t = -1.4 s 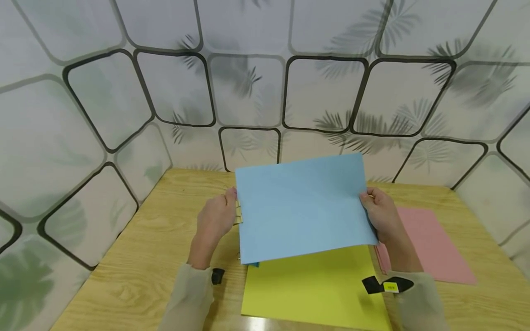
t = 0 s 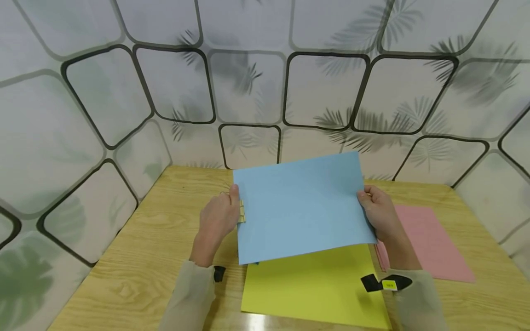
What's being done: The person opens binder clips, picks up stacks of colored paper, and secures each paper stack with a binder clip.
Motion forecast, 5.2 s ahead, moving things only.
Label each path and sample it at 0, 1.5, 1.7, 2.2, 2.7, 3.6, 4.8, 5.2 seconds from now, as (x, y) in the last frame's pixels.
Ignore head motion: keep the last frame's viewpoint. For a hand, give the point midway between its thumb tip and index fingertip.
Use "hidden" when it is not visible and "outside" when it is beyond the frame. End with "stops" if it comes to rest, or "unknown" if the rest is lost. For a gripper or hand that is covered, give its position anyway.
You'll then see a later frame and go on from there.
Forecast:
blue paper stack: (301, 208) (300, 211) (300, 211) (305, 201) (308, 193) (312, 189) stops
yellow binder clip: (241, 212) (240, 221) (239, 221) (241, 198) (245, 188) (254, 182) (258, 183) (259, 184)
left hand: (233, 201) (239, 213) (239, 218) (237, 199) (238, 185) (248, 182) (253, 184) (254, 186)
right hand: (356, 191) (352, 193) (353, 193) (361, 192) (365, 191) (372, 188) (367, 194) (365, 193)

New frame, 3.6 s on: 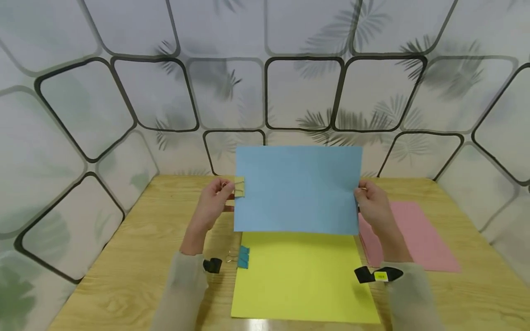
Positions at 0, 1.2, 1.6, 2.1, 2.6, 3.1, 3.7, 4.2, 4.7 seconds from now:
blue paper stack: (297, 189) (298, 188) (296, 187) (297, 189) (295, 191) (294, 194) (292, 198) stops
yellow binder clip: (239, 187) (243, 187) (245, 188) (247, 187) (248, 191) (249, 194) stops
left hand: (233, 187) (239, 188) (241, 191) (244, 191) stops
right hand: (355, 186) (351, 191) (349, 191) (348, 191) (343, 194) (336, 197) (330, 201) (331, 208) (331, 209)

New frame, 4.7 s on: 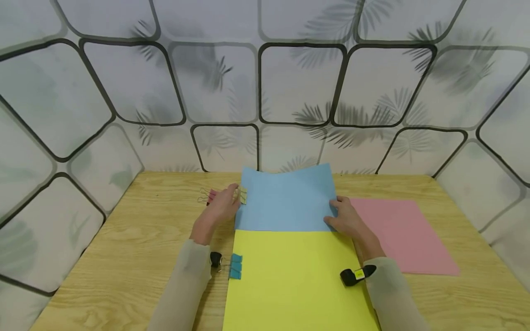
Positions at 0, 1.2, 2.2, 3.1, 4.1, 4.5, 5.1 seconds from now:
left hand: (239, 192) (238, 207) (237, 213) (240, 209) (236, 213) (243, 214) unknown
right hand: (328, 209) (328, 209) (329, 209) (327, 207) (319, 204) (311, 219) (306, 226)

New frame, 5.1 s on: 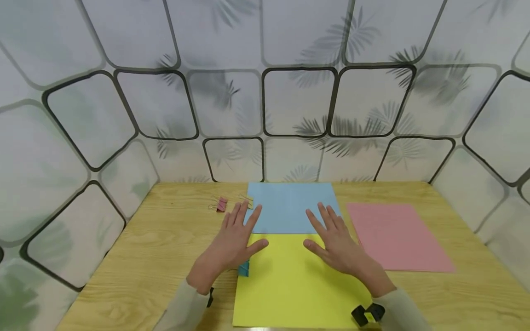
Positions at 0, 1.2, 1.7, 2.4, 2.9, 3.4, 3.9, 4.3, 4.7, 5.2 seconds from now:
right hand: (307, 226) (376, 216) (382, 230) stops

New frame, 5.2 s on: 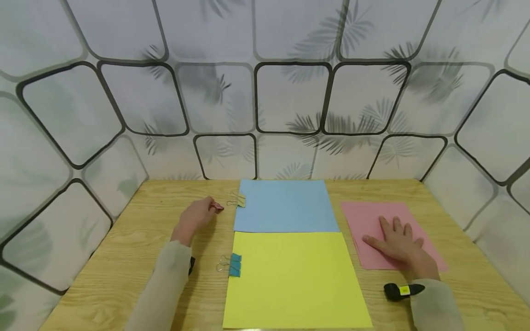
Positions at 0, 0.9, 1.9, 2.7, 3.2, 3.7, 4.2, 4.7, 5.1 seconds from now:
pink binder clip: (218, 207) (217, 229) (204, 220) (213, 218) (214, 206) (208, 193) (204, 193) stops
left hand: (215, 207) (209, 225) (197, 210) (209, 204) (208, 200) (205, 194) (199, 194) stops

